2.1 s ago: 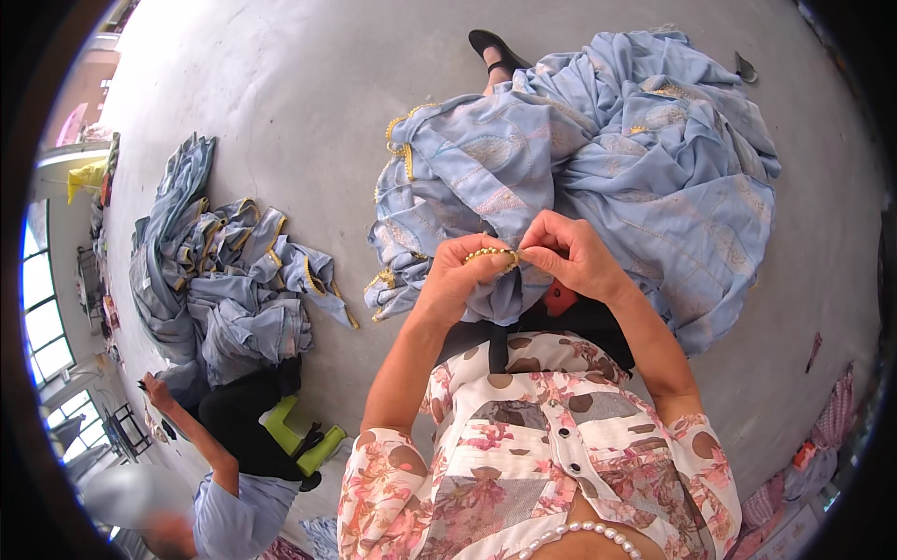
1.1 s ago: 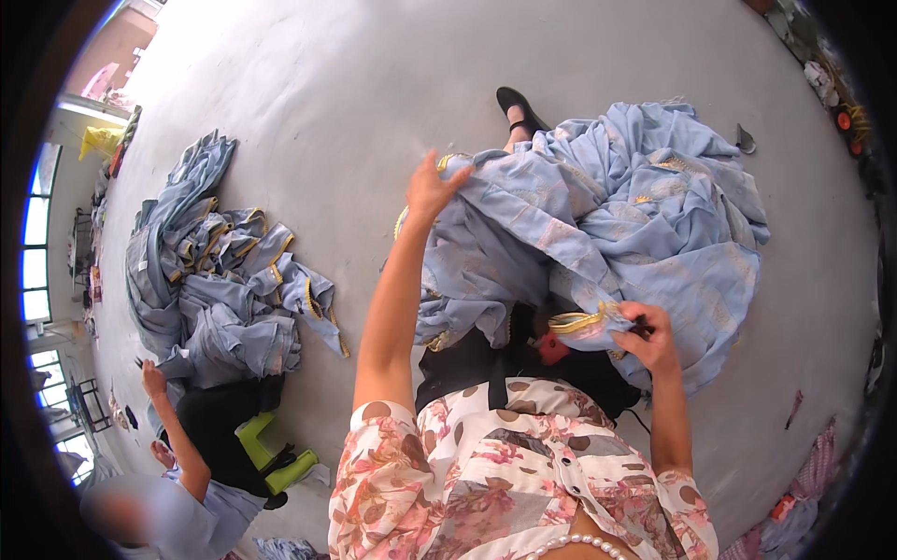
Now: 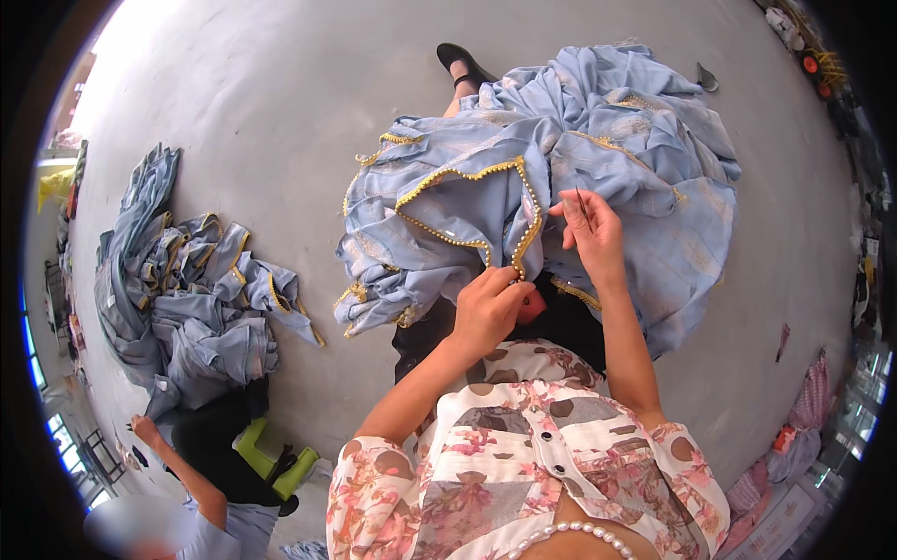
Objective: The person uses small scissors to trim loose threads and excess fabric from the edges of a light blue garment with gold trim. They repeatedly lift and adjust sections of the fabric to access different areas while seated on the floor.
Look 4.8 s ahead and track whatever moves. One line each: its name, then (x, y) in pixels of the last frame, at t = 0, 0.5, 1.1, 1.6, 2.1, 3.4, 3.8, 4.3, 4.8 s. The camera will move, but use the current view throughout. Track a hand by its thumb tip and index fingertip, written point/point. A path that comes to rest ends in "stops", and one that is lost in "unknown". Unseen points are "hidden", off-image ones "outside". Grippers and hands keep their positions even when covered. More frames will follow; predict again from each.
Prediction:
small black thread scissors: (584, 213) (575, 229) (530, 238) (536, 229) (532, 235) (559, 209) (641, 229) (681, 254) (678, 237)
light blue garment with gold trim: (491, 207) (488, 203) (486, 209) (486, 210) (488, 209) (491, 212) (524, 205) (581, 217) (593, 208)
left hand: (523, 294)/(528, 286) (528, 286)/(512, 257) (478, 244)/(488, 231) (481, 246)/(496, 235) (480, 242)/(495, 233) (491, 246)/(506, 242) (465, 206)/(445, 181) (498, 200)/(490, 180) (484, 224)/(486, 225)
right hand: (565, 202)/(559, 200) (554, 217)/(555, 218) (513, 246)/(532, 226) (518, 232)/(535, 217) (518, 243)/(535, 223) (541, 224)/(546, 208) (610, 229)/(619, 222) (697, 232)/(693, 233) (683, 218)/(683, 223)

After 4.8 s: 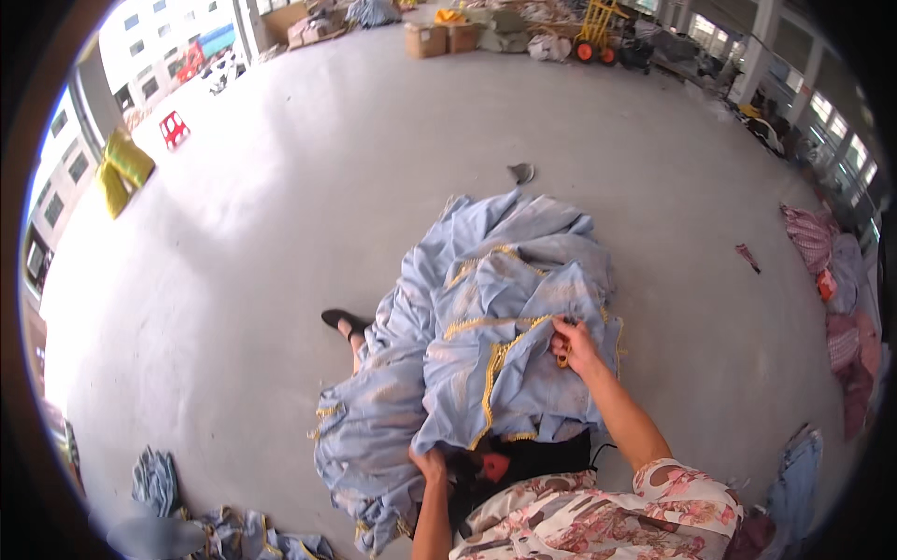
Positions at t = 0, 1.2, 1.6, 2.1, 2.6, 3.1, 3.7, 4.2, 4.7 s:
small black thread scissors: (566, 336) (481, 347) (508, 341) (484, 411) (472, 433) (434, 448) (393, 453) (427, 451) (455, 417)
light blue garment with gold trim: (491, 371) (471, 366) (461, 372) (460, 379) (442, 410) (412, 422) (446, 421) (445, 416) (451, 403)
left hand: (428, 432)/(431, 432) (430, 391)/(417, 375) (392, 391)/(398, 387) (374, 404)/(370, 402) (355, 431)/(350, 426) (324, 467)/(314, 471) (426, 491)/(417, 493) (400, 450)/(395, 437) (433, 440)/(424, 421)
right hand: (558, 321)/(562, 323) (465, 355)/(465, 354) (487, 346)/(489, 347) (477, 420)/(471, 412) (464, 443)/(453, 437) (421, 457)/(412, 452) (389, 464)/(397, 449) (412, 464)/(415, 457) (447, 428)/(452, 413)

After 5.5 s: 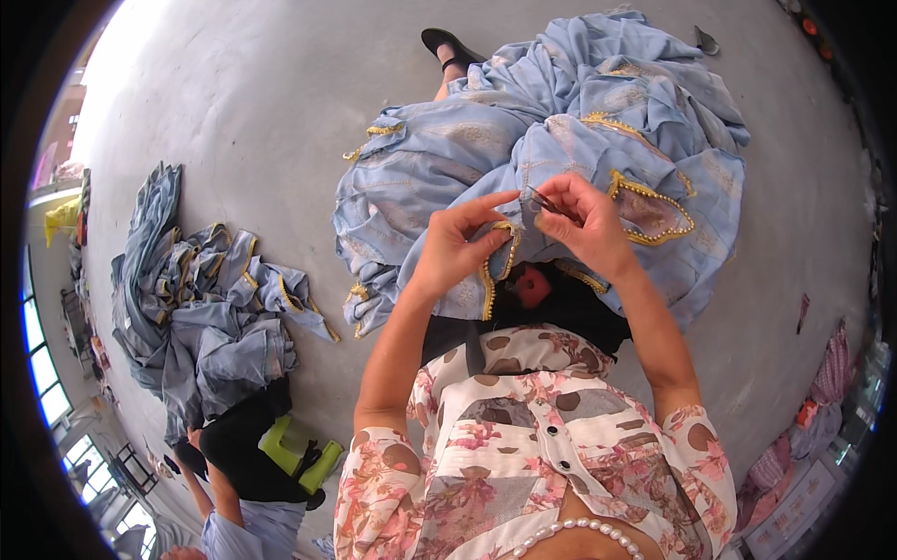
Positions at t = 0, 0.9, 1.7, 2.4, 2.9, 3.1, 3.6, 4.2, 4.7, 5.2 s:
small black thread scissors: (551, 206) (558, 186) (557, 207) (729, 186) (768, 214) (746, 246) (716, 207) (665, 153) (674, 181) (720, 177)
light blue garment with gold trim: (554, 189) (544, 186) (547, 180) (599, 189) (632, 201) (648, 207) (632, 185) (644, 185) (632, 182) (633, 178)
light blue garment with gold trim and black label: hidden hidden hidden hidden (425, 183) (425, 183) (425, 183) (426, 191) (446, 231) (446, 240)
left hand: (504, 238)/(512, 198) (503, 229)/(506, 205) (500, 243)/(503, 205) (496, 195)/(471, 140) (649, 171)/(635, 159) (678, 216)/(680, 192) (544, 138)/(553, 123) (446, 144)/(434, 150) (494, 227)/(474, 219) (432, 270)/(412, 248)
right hand: (538, 203)/(539, 201) (539, 191)/(553, 187) (531, 208)/(533, 208) (714, 170)/(710, 171) (756, 205)/(753, 209) (742, 241)/(738, 244) (654, 197)/(666, 174) (663, 151)/(666, 150) (668, 171)/(675, 174) (710, 164)/(711, 160)

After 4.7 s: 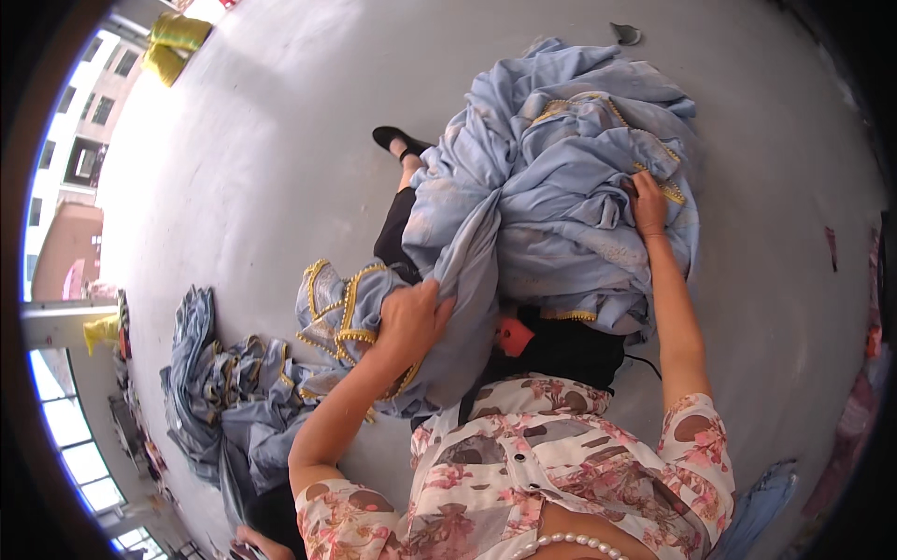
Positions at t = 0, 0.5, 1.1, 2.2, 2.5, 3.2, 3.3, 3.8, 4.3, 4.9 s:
small black thread scissors: (632, 189) (663, 163) (433, 274) (728, 242) (436, 363) (554, 420) (554, 402) (413, 352) (425, 361) (439, 371)
light blue garment with gold trim: (589, 210) (580, 208) (545, 251) hidden hidden hidden hidden hidden hidden hidden
light blue garment with gold trim and black label: (413, 315) (419, 322) (408, 343) (514, 309) (477, 336) (458, 376) (466, 365) (469, 354) (483, 348) (479, 345)
left hand: (450, 301)/(430, 299) (413, 350)/(392, 335) (417, 390)/(410, 379) (501, 361)/(497, 348) (373, 391)/(354, 376) (326, 439)/(321, 451) (356, 417)/(354, 428) (424, 417)/(419, 412) (393, 394)/(403, 386) (391, 388)/(404, 385)
right hand: (622, 182)/(631, 182) (647, 155)/(648, 151) (419, 288)/(420, 273) (710, 218)/(711, 206) (438, 363)/(410, 342) (538, 413)/(514, 416) (547, 403)/(523, 401) (409, 362)/(399, 344) (438, 410)/(427, 407) (424, 382)/(421, 371)

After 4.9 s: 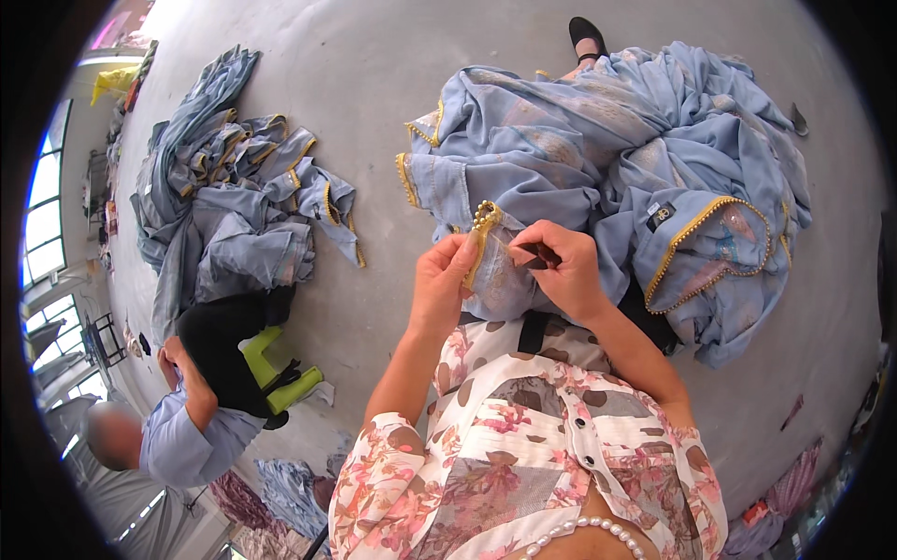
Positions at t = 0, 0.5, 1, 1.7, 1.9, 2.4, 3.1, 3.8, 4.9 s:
small black thread scissors: (538, 253) (550, 248) (513, 272) (533, 229) (535, 236) (560, 232) (630, 284) (764, 310) (519, 202)
light blue garment with gold trim and black label: (582, 252) (580, 251) (578, 249) (583, 253) (584, 253) (584, 251) (623, 252) (688, 250) (561, 225)
left hand: (466, 239)/(480, 244) (462, 230)/(479, 229) (469, 230)/(485, 233) (476, 242)/(491, 237) (477, 241)/(491, 236) (488, 245)/(502, 246) (480, 279)/(487, 279) (524, 278)/(523, 266) (521, 300)/(517, 260)
right hand: (512, 255)/(519, 241) (531, 264)/(547, 238) (509, 285)/(525, 263) (527, 243)/(546, 218) (525, 253)/(542, 224) (539, 238)/(551, 228) (584, 318)/(587, 263) (763, 289)/(763, 287) (511, 217)/(516, 181)

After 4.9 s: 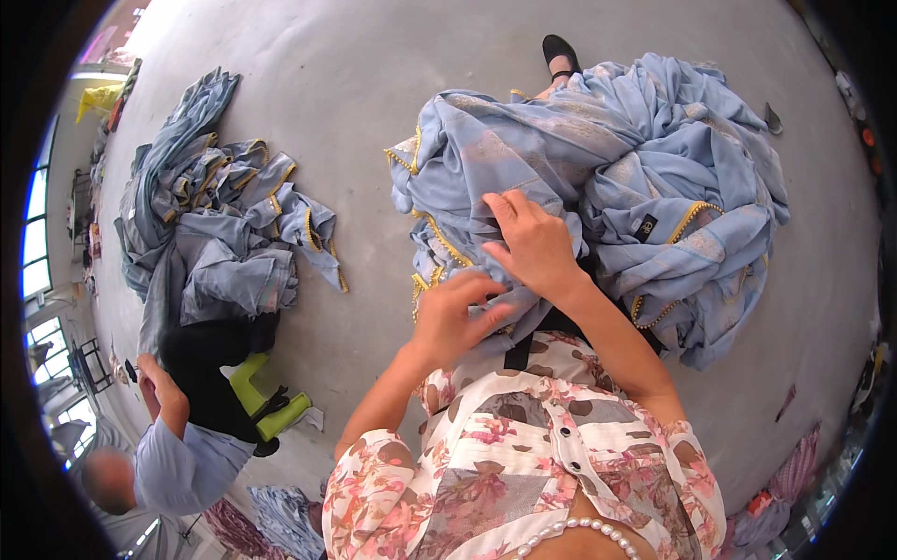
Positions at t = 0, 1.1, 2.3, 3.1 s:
small black thread scissors: (498, 224) (548, 228) (582, 223) (573, 240)
light blue garment with gold trim and black label: (540, 245) (522, 217) (536, 203) (538, 204)
left hand: (503, 320)/(498, 282) (442, 123)/(440, 110) (533, 241)/(536, 223) (537, 248)/(543, 240)
right hand: (490, 239)/(494, 204) (515, 241)/(520, 215) (549, 220)/(558, 214) (553, 238)/(565, 228)

